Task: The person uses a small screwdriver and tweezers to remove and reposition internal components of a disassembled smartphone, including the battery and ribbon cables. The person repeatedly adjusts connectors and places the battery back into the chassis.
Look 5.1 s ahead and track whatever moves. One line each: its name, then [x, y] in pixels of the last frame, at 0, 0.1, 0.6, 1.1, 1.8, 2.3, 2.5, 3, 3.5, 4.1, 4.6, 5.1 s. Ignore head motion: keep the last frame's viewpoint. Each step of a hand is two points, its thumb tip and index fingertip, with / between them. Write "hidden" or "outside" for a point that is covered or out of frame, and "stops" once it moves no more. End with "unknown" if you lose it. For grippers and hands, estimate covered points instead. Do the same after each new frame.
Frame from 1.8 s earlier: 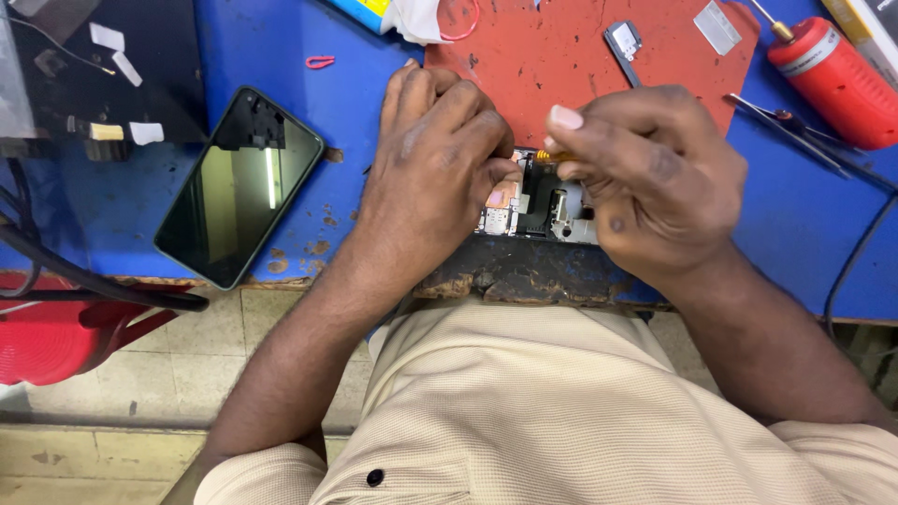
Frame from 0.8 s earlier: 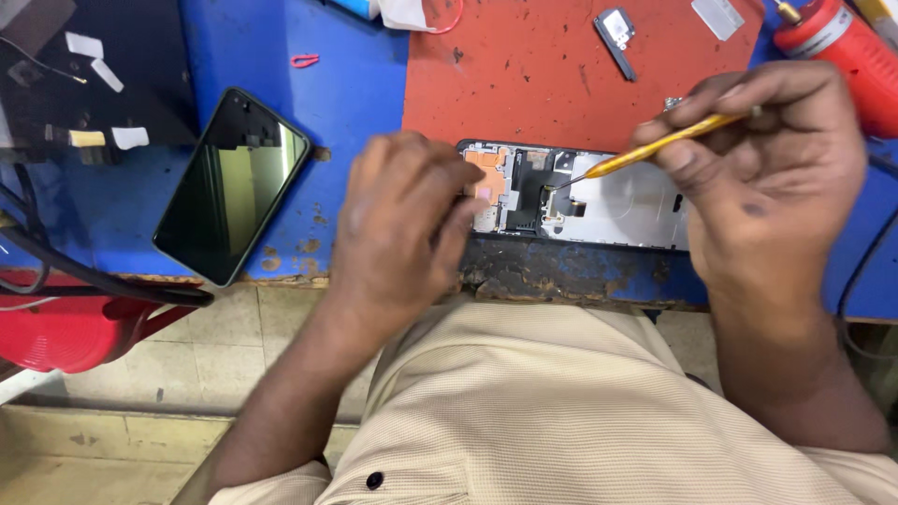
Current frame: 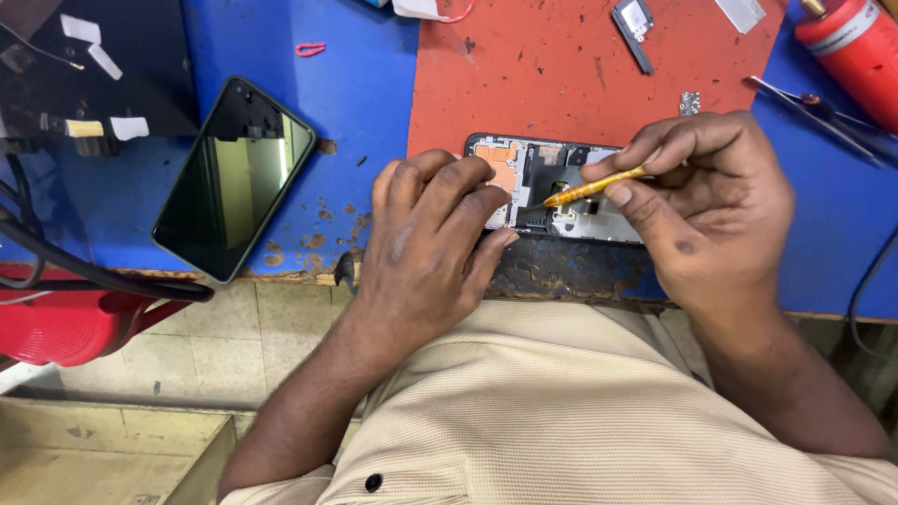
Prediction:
gold precision screwdriver: [606, 184] [605, 182] [604, 181] [630, 161] [593, 131] [591, 127] [592, 127] [579, 138] [535, 136] [534, 136] [560, 135] [602, 99]
open phone chassis with battery: [540, 185] [539, 185] [539, 182] [538, 184] [532, 185] [528, 184] [530, 183] [531, 185] [526, 181] [525, 183] [519, 187] [532, 183]
left hand: [507, 238]/[502, 198] [508, 238]/[501, 198] [516, 236]/[506, 218] [511, 227]/[499, 223] [507, 236]/[499, 227] [514, 238]/[504, 229] [520, 240]/[506, 234] [506, 237]/[505, 206] [532, 227]/[517, 201] [513, 216]/[497, 171] [499, 185]/[480, 145] [497, 207]/[483, 163]
right hand: [618, 180]/[659, 156] [620, 182]/[660, 158] [617, 180]/[660, 157] [645, 150]/[711, 134] [582, 129]/[630, 99] [586, 132]/[638, 104] [582, 130]/[633, 106] [558, 141]/[577, 110] [523, 144]/[508, 89] [532, 142]/[522, 92] [546, 130]/[554, 84] [575, 125]/[563, 85]

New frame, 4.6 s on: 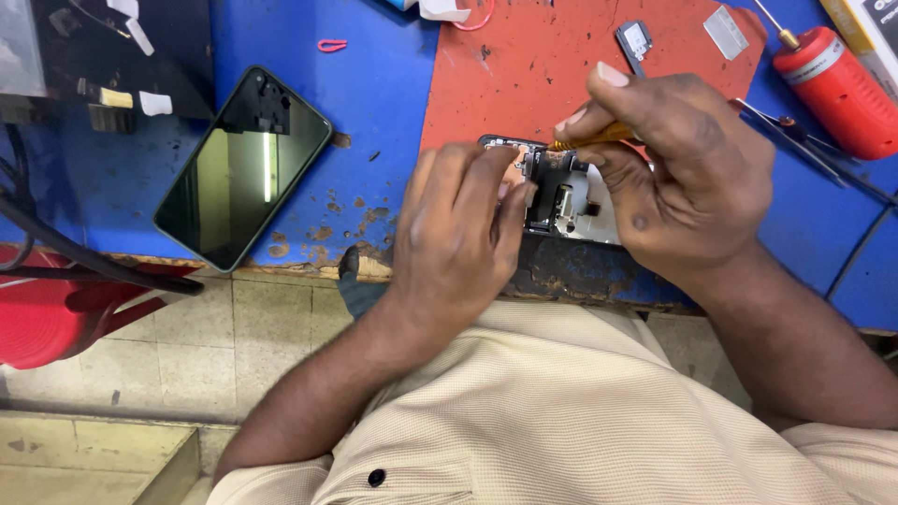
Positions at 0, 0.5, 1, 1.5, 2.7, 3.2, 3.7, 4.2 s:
gold precision screwdriver: [600, 135] [633, 106] [581, 138] [543, 162] [539, 166] [538, 165] [536, 165] [546, 163]
left hand: [526, 185]/[514, 144] [519, 207]/[511, 163] [526, 223]/[495, 150] [527, 221]/[495, 150] [521, 218]/[495, 160] [531, 233]/[505, 193] [523, 236]/[506, 218] [519, 232]/[499, 221]
right hand: [581, 132]/[606, 85] [606, 129]/[596, 92] [564, 154]/[529, 148] [564, 152]/[518, 143] [550, 152]/[505, 140] [537, 153]/[507, 142] [554, 152]/[512, 140] [569, 157]/[533, 155]

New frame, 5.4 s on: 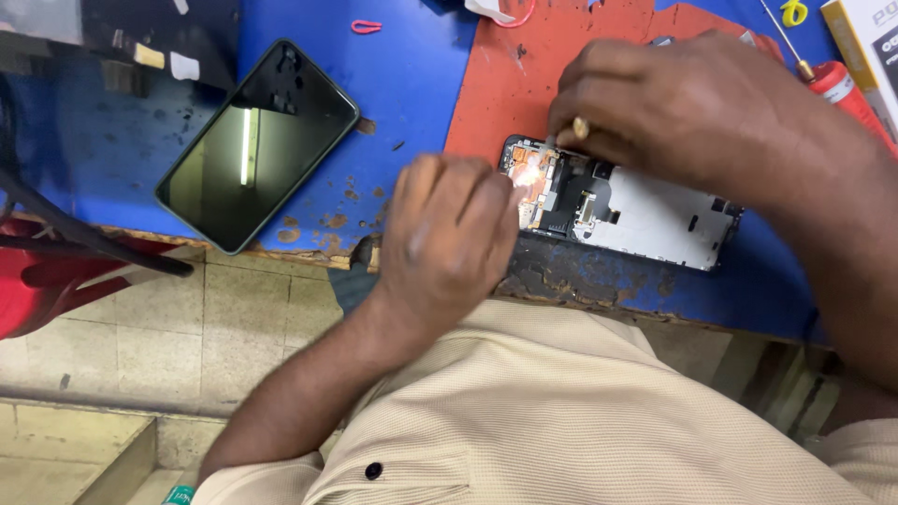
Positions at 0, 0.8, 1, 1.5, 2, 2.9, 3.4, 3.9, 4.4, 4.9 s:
gold precision screwdriver: [581, 129] [617, 74] [641, 71] [730, 42] [765, 118] [769, 165] [777, 163] [781, 153] [775, 159] [786, 155]
open phone chassis with battery: [564, 195] [564, 195] [564, 195] [564, 195] [564, 195] [564, 195] [584, 209] [578, 201] stops
long thin metal bracket: [549, 161] [525, 108] [524, 107] [522, 94] [519, 81] stops
left hand: [512, 190]/[502, 182] [491, 112]/[478, 110] [488, 108]/[474, 109] [489, 116]/[478, 116] [481, 135]/[484, 124] [498, 140]/[508, 128] [531, 201]/[540, 185] [540, 221]/[554, 199] [548, 205]/[553, 182] [549, 213]/[558, 189]
right hand: [587, 143]/[574, 117] [602, 96]/[582, 77] [612, 85]/[594, 69] [660, 74]/[657, 78] [784, 137]/[776, 133] [843, 208]/[801, 152] [838, 226]/[800, 158] [840, 205]/[802, 152] [817, 188]/[783, 160] [815, 171]/[776, 157]

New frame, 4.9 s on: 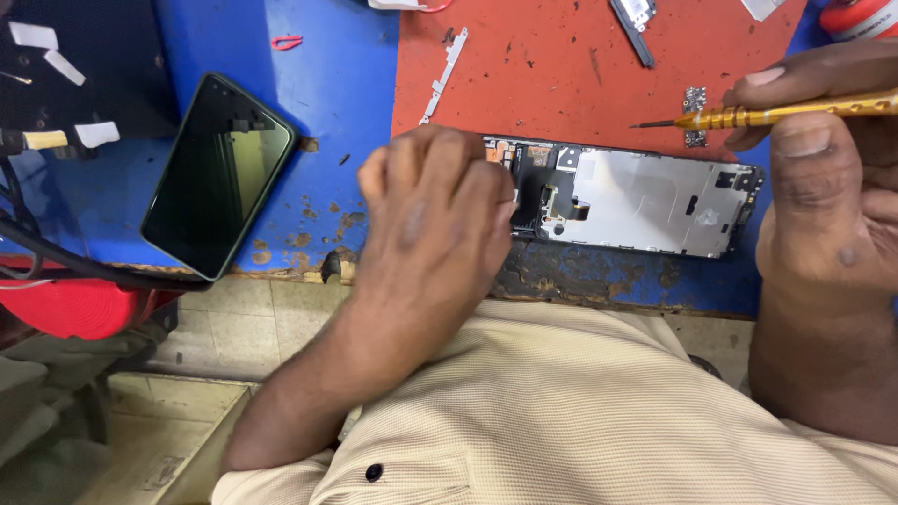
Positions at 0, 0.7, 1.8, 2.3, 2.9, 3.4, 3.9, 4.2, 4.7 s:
gold precision screwdriver: [772, 114] [767, 106] [767, 122] [695, 229] [767, 166] [838, 105] [736, 167] [725, 154] [765, 167]
open phone chassis with battery: [533, 189] [531, 182] [536, 184] [529, 187] [532, 180] [536, 182] [552, 182] [544, 178] [553, 177]
left hand: [498, 209]/[500, 184] [493, 222]/[499, 198] [505, 235]/[507, 213] [440, 195]/[420, 190] [441, 181]/[407, 172] [451, 194]/[432, 170] [481, 209]/[485, 182] [513, 227]/[511, 140] [535, 229]/[538, 131]
right hand: [803, 134]/[766, 115] [796, 141]/[762, 121] [736, 147]/[738, 100] [650, 263]/[649, 181] [709, 160]/[717, 96] [758, 139]/[767, 102] [737, 186]/[751, 165] [750, 165]/[763, 168] [877, 131]/[873, 105]

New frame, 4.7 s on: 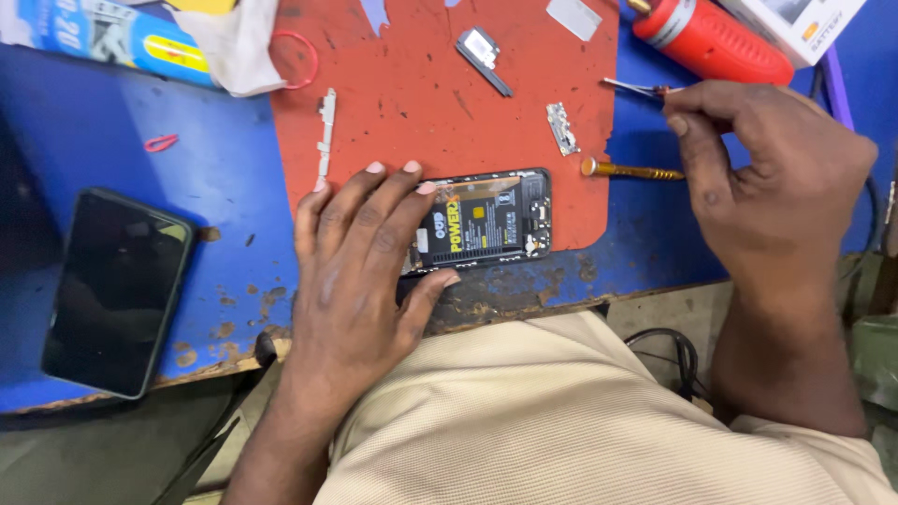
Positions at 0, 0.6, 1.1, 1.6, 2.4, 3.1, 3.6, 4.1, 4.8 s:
small rectangular metal plate: [574, 17] [568, 21] [576, 54] hidden hidden [477, 180] stops
left hand: [451, 274]/[426, 191] [446, 279]/[413, 185] [446, 279]/[413, 185] [445, 282]/[414, 187] [443, 284]/[418, 188] [448, 287]/[424, 195] [446, 285]/[422, 191] [449, 288]/[437, 214] [447, 287]/[428, 211]
right hand: [700, 137]/[688, 118] [584, 55]/[602, 49] [587, 61]/[595, 45] [506, 194]/[499, 167] [513, 204]/[478, 187] [497, 178]/[479, 159] [498, 174]/[478, 171] [495, 181]/[474, 160] [479, 196]/[487, 178]

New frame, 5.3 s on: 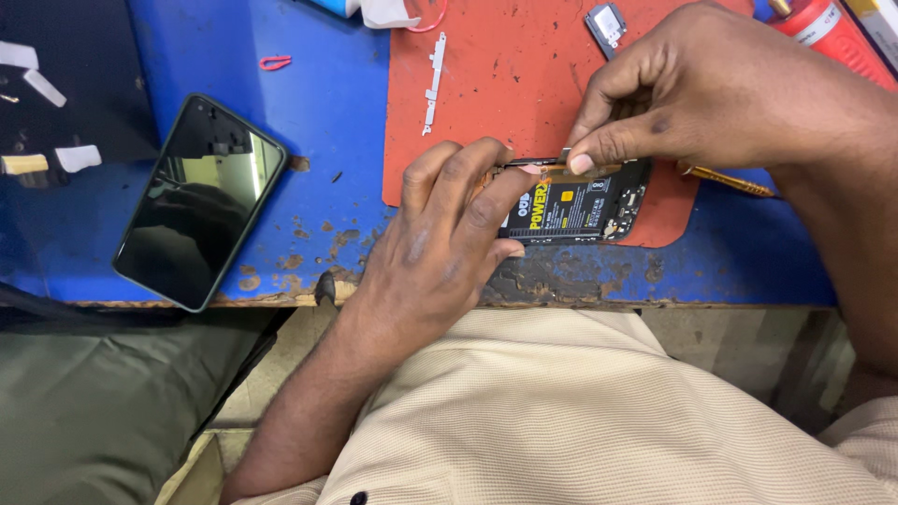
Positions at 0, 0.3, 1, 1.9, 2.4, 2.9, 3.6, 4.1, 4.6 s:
small rectangular metal plate: [565, 153] [563, 149] hidden [540, 152] [543, 152] [541, 152] [558, 205] [570, 243] [559, 240]
right hand: [576, 166]/[585, 151] [571, 166]/[573, 141] [556, 174]/[555, 145] [550, 166]/[548, 155] [555, 169]/[555, 158] [554, 169]/[552, 161] [560, 164]/[561, 140] [598, 248]/[593, 232] [572, 247]/[567, 234]

